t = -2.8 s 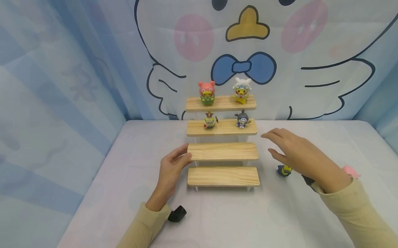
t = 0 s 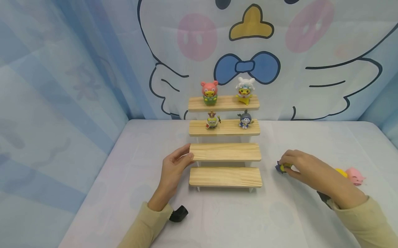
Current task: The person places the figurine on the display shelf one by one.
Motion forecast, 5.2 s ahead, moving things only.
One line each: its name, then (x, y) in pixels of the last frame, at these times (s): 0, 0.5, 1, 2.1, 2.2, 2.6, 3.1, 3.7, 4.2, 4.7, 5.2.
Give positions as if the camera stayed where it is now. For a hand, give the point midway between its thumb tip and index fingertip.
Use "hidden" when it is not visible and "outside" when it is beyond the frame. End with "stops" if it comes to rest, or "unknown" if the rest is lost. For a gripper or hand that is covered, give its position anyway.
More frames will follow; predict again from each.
yellow minion figurine with purple cape: (282, 167) (277, 163) (272, 158) (265, 153) (263, 153) (254, 151) (241, 151) (229, 150) (222, 148) (217, 147) (215, 147)
right hand: (281, 171) (279, 167) (274, 162) (267, 155) (265, 155) (254, 154) (241, 152) (230, 151) (222, 149) (216, 149) (214, 148)

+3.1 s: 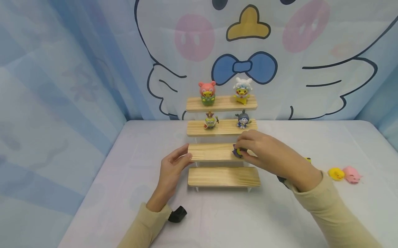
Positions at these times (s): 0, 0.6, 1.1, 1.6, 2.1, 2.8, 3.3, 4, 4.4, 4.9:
yellow minion figurine with purple cape: (239, 151) (227, 150) (220, 148) (216, 148) stops
right hand: (239, 152) (228, 151) (220, 149) (214, 149) (213, 148) (212, 148) (213, 148) (223, 148) (230, 149) (241, 152)

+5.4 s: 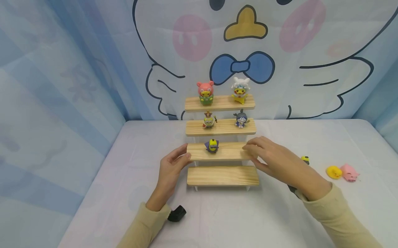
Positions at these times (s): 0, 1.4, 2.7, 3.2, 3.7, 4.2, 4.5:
right hand: (248, 155) (271, 160) (295, 164) (298, 164) stops

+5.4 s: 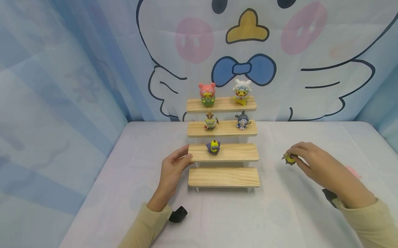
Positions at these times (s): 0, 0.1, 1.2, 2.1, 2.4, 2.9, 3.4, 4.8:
yellow minion figurine in brown outfit: (290, 158) (288, 158) (272, 153) (260, 148) (255, 147) (249, 148) stops
right hand: (290, 158) (288, 157) (273, 154) (262, 148) (257, 147) (251, 147) stops

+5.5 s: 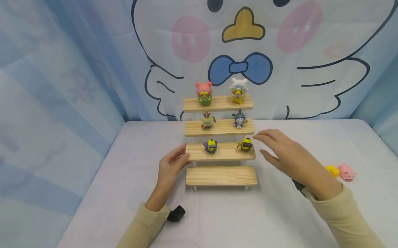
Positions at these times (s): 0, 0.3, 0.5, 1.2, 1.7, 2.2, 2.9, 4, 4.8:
right hand: (258, 147) (262, 148) (266, 149) (285, 158) (299, 161) (308, 163) (319, 168) (326, 175) (324, 172)

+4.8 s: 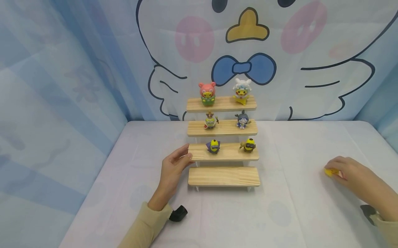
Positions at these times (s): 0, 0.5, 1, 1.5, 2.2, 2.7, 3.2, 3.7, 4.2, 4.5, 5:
small yellow duck toy: (331, 172) (321, 168) (311, 168) (302, 167) (289, 166) (279, 167) (268, 168) (256, 170) (242, 172) (233, 176) (222, 179)
right hand: (328, 174) (319, 170) (309, 170) (301, 170) (288, 169) (277, 170) (269, 171) (256, 171) (243, 173) (233, 174) (222, 177)

